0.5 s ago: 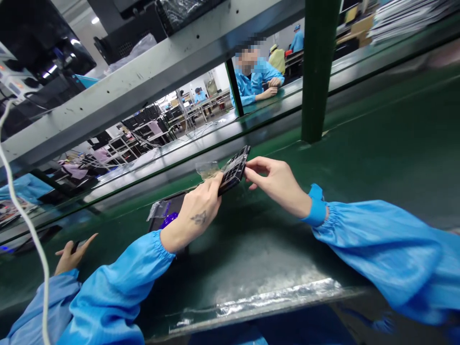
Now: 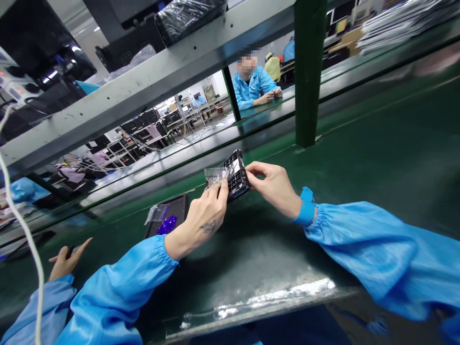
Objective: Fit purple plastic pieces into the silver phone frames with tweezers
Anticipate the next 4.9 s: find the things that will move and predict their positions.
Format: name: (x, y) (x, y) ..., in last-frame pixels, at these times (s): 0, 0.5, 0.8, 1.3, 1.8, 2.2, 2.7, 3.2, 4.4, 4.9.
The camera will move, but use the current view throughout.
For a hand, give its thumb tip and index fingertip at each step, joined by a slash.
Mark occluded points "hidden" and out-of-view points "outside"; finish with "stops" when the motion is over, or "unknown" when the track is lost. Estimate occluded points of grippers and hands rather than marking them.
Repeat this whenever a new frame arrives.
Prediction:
black gridded parts tray: (234, 176) (220, 184) (218, 180) (218, 184) (217, 177) (230, 161) (240, 149) (225, 150) (234, 146) (218, 154)
left hand: (217, 199)/(224, 180) (211, 187)/(208, 191) (206, 180)/(207, 181) (208, 182)/(208, 184) (206, 175)/(208, 177) (222, 176)/(222, 177) (238, 180)/(239, 170) (219, 169)/(220, 172) (231, 178)/(233, 177) (212, 175)/(213, 174)
right hand: (245, 173)/(242, 179) (242, 170)/(244, 174) (239, 172)/(241, 176) (237, 180)/(234, 181) (235, 185)/(231, 185) (232, 188)/(237, 190) (239, 179)/(243, 183) (243, 172)/(243, 176) (239, 177)/(245, 183) (237, 175)/(240, 175)

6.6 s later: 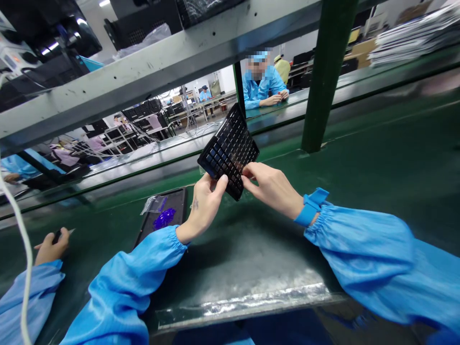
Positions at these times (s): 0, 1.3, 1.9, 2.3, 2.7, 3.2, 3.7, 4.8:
black gridded parts tray: (230, 151) (232, 152) (237, 151) (235, 152) (235, 156) (237, 156) (234, 160) (235, 155)
left hand: (227, 175)/(226, 175) (228, 172)/(229, 171) (235, 176)/(235, 176) (231, 173)/(233, 172) (231, 177)/(232, 176) (235, 179)/(236, 178) (232, 179)/(233, 177) (235, 174)/(236, 172)
right hand: (244, 177)/(245, 179) (245, 168)/(249, 170) (253, 166)/(250, 170) (251, 165)/(252, 169) (245, 168)/(248, 167) (253, 162)/(251, 168) (245, 166)/(250, 169) (257, 163)/(255, 168)

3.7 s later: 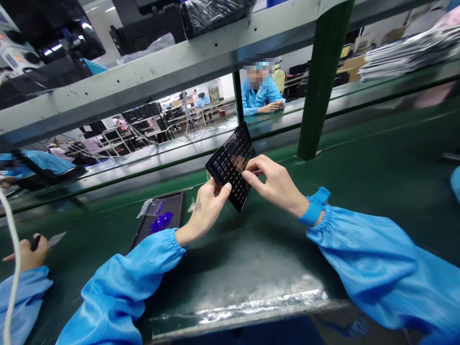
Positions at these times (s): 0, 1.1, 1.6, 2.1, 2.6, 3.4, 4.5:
black gridded parts tray: (232, 165) (233, 160) (233, 161) (235, 161) (235, 155) (235, 163) (239, 154)
left hand: (231, 183)/(231, 182) (233, 179)/(234, 176) (230, 180)/(232, 175) (232, 181)/(234, 178) (230, 176)/(231, 172) stops
right hand: (243, 171)/(248, 174) (254, 168)/(253, 174) (241, 172)/(246, 167) (245, 175)/(245, 168) (257, 166)/(253, 170) (249, 168)/(245, 169) (245, 170)/(259, 170)

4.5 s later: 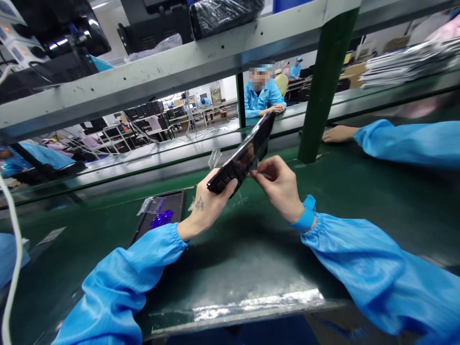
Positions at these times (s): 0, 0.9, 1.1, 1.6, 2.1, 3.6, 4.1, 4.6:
black gridded parts tray: (243, 155) (214, 157) (219, 168) (257, 259) (253, 261) (248, 257) (242, 267) (240, 265)
clear tape strip: hidden (225, 152) (230, 177) (241, 231) (241, 238) (233, 233) (234, 248) (233, 240)
left hand: (236, 181)/(232, 172) (205, 174)/(199, 162) (207, 192)/(208, 177) (220, 257)/(239, 255) (220, 260)/(241, 257) (223, 230)/(224, 235) (237, 275)/(235, 215) (240, 278)/(234, 214)
right hand: (248, 171)/(261, 172) (254, 174)/(261, 173) (246, 184)/(244, 178) (241, 212)/(240, 217) (243, 211)/(236, 215) (244, 225)/(238, 232) (245, 234)/(237, 238) (245, 245)/(238, 248)

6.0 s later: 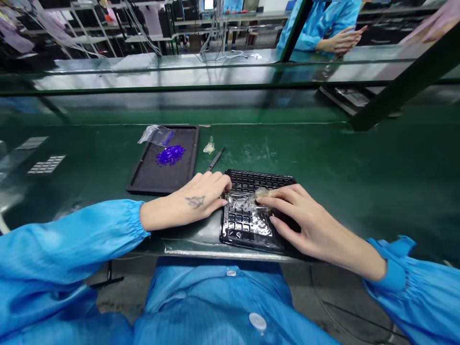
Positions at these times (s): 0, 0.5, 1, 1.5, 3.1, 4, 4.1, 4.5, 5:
black gridded parts tray: (259, 211) (260, 213) (262, 212) (257, 224) (354, 157) stops
clear tape strip: (253, 199) (255, 200) (263, 210) (254, 214) (350, 147) stops
flat black tray: (352, 98) (352, 98) (352, 98) (352, 98) (339, 94) (334, 99) (335, 97) (337, 98) (321, 103)
silver phone frame: (354, 96) (354, 96) (354, 96) (354, 96) (341, 89) (336, 93) (337, 92) (338, 92) (324, 93)
left hand: (228, 200)/(228, 193) (242, 192)/(245, 198) (259, 202)/(263, 207) (233, 185)/(234, 193) (204, 149)/(206, 147) (227, 152)/(233, 148) (212, 154)/(216, 156) (341, 113)/(333, 121) (357, 144)/(354, 148)
right hand: (274, 213)/(257, 200) (277, 218)/(261, 214) (295, 245)/(275, 216) (304, 265)/(276, 248) (324, 107)/(330, 100) (327, 120)/(327, 114) (326, 120)/(325, 114) (325, 118)/(325, 112) (312, 118)/(309, 114)

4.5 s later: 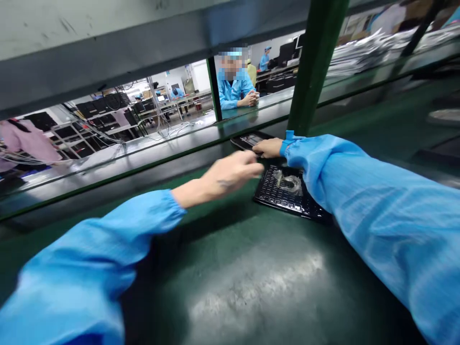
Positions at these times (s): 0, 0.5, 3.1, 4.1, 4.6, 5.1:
black tweezers: hidden hidden (206, 226) (203, 207) (201, 214) (198, 219)
flat black tray: (255, 144) (246, 151) (224, 292) stops
silver phone frame: (253, 140) (244, 145) (206, 276) stops
small purple plastic piece: hidden hidden hidden (167, 231) (171, 237) (172, 243)
left hand: (249, 170)/(250, 175) (281, 185)/(284, 185) (117, 271)/(120, 275) (166, 232)/(176, 236) (170, 232)/(179, 239) (173, 236)/(179, 245)
right hand: (257, 159)/(255, 154) (247, 163)/(243, 160) (185, 242)/(193, 247) (182, 215)/(187, 211) (179, 226)/(184, 226) (177, 232)/(184, 232)

